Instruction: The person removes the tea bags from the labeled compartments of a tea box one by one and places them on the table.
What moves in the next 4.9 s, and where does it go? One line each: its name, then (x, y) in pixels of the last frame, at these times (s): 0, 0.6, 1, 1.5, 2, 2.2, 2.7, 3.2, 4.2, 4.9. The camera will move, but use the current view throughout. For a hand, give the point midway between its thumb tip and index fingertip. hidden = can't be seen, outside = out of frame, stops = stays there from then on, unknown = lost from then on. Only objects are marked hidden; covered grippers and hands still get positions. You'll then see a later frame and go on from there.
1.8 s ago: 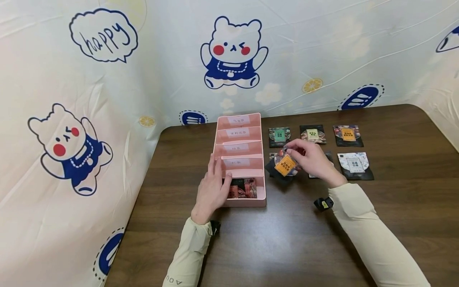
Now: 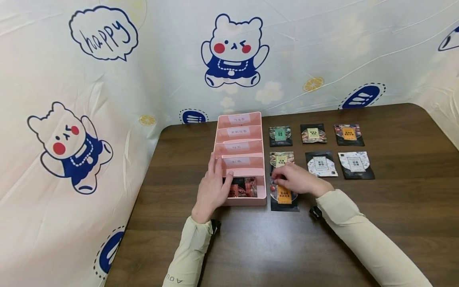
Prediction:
red-labeled black tea bag: (247, 187) (247, 187) (247, 187) (247, 187) (247, 187) (247, 187) (247, 187) (245, 186) (249, 181) (257, 163)
right hand: (267, 181) (269, 183) (269, 183) (265, 173) (251, 176) (249, 180) (247, 185) (243, 186) (251, 174) (266, 155)

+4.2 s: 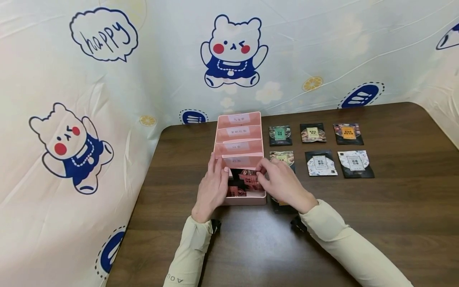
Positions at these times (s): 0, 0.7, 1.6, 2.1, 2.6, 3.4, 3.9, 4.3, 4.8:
red-labeled black tea bag: (249, 180) (257, 163) (315, 177) (328, 193) (331, 198) stops
right hand: (251, 174) (266, 155) (313, 162) (318, 176) (313, 184) (309, 186) (309, 185) (303, 181) (265, 177)

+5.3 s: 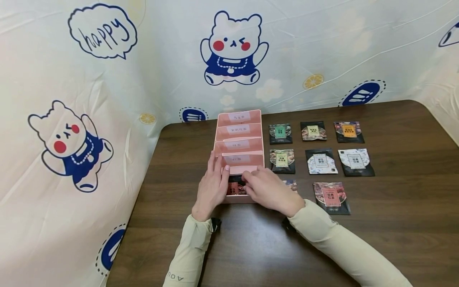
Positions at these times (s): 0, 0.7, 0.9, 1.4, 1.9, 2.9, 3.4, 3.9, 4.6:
red-labeled black tea bag: (236, 185) (233, 185) (233, 185) (233, 184) (237, 182) (249, 168) (262, 163) (287, 162) (351, 179)
right hand: (238, 185) (231, 185) (230, 185) (229, 184) (237, 179) (251, 167) (265, 162) (292, 159) (355, 173)

